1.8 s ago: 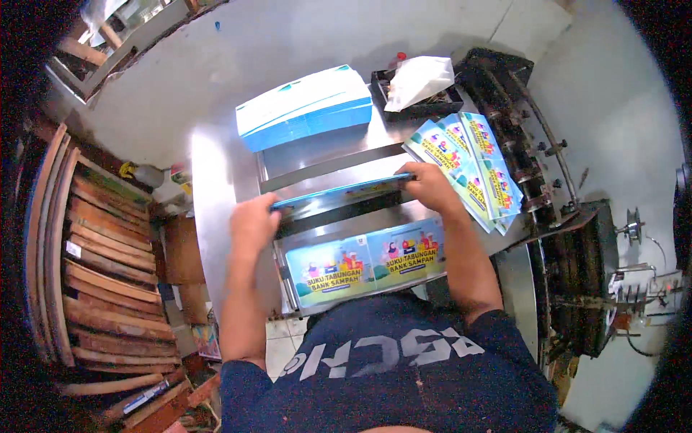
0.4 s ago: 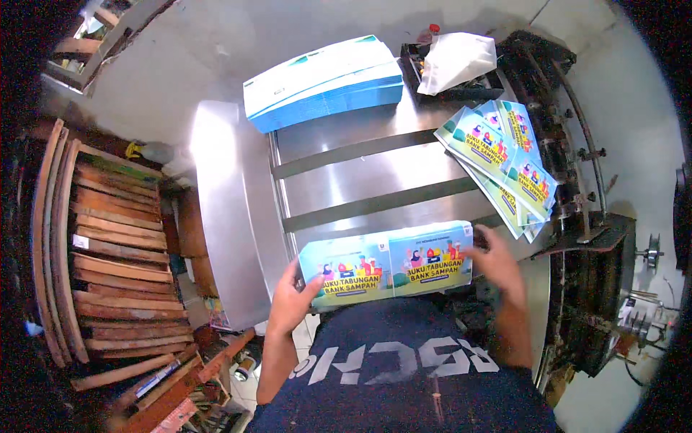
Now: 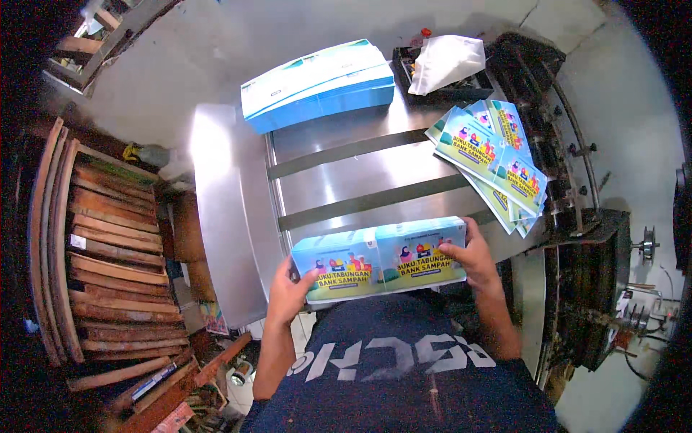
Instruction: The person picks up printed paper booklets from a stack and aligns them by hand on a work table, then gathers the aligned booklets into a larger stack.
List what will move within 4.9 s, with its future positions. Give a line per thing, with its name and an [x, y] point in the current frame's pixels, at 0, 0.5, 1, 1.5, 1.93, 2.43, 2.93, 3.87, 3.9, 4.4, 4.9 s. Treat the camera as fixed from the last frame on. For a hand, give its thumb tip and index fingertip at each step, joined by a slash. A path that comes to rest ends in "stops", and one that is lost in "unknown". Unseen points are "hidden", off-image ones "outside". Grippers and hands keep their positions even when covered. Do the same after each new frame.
stack of blue printed booklets: [378, 261] [372, 245] [359, 250] [361, 262] [357, 269] [356, 263] [354, 256] [348, 258] stops
left hand: [317, 273]/[307, 252] [309, 272]/[276, 240] [301, 269]/[263, 232] [332, 288]/[326, 236] [329, 284]/[325, 240] [324, 277]/[329, 236] [325, 274]/[329, 236] [321, 271]/[335, 238] stops
right hand: [439, 248]/[450, 222] [435, 260]/[455, 208] [429, 264]/[436, 239] [429, 291]/[432, 256] [412, 267]/[377, 226] [402, 263]/[370, 232] [393, 261]/[370, 236] [392, 261]/[369, 246] [391, 262]/[369, 248] [392, 281]/[367, 242] [385, 276]/[367, 248]

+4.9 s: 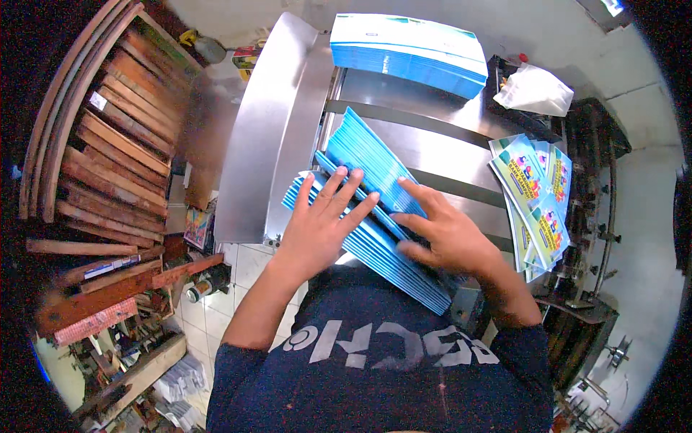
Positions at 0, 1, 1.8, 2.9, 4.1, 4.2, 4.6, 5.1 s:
stack of blue printed booklets: [375, 219] [370, 216] [404, 192] [478, 253] [498, 249] [519, 242] [428, 194] [418, 206]
stack of blue printed booklets: [409, 52] [409, 52] [409, 52] [423, 51] [394, 69] [390, 111] [371, 187] [371, 186]
thin bunch of printed booklets: hidden hidden [375, 251] [386, 152] stops
left hand: [343, 223]/[376, 196] [336, 233]/[367, 194] [356, 245]/[367, 237] [406, 81]/[426, 45] [351, 147]/[343, 71] [361, 140]/[345, 86] [383, 178]/[383, 151] [383, 160]/[407, 153]
right hand: [403, 253]/[398, 217] [395, 271]/[390, 237] [423, 233]/[442, 184] [474, 293]/[503, 266] [502, 294]/[519, 257] [511, 293]/[528, 254] [457, 210]/[448, 180] [433, 235]/[460, 183]

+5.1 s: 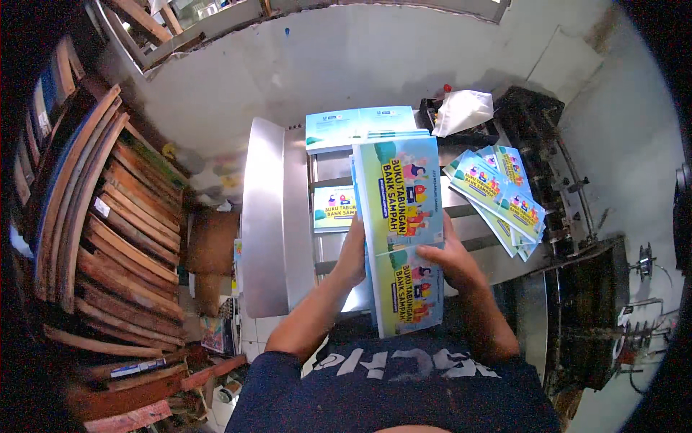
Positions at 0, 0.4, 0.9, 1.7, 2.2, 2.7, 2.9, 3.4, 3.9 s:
stack of blue printed booklets: [402, 236] [423, 207] [416, 239] [396, 252] [393, 257] [391, 253] [393, 265] [391, 266] [388, 268]
stack of blue printed booklets: [362, 233] [382, 201] [410, 249] [394, 285] [396, 291] [398, 292] [399, 291] [394, 293] [392, 299]
left hand: [365, 212]/[381, 203] [408, 239]/[390, 187] [403, 269]/[403, 246] [323, 263]/[315, 240] [297, 268]/[311, 238] [279, 251]/[316, 237] [281, 266]/[316, 246] [321, 319]/[321, 274] [336, 319]/[328, 297]
right hand: [420, 249]/[427, 207] [438, 240]/[450, 210] [468, 244]/[465, 238] [453, 293]/[472, 241] [502, 251]/[461, 219] [491, 232]/[456, 218] [489, 260]/[462, 238] [471, 320]/[463, 253] [457, 303]/[464, 265]

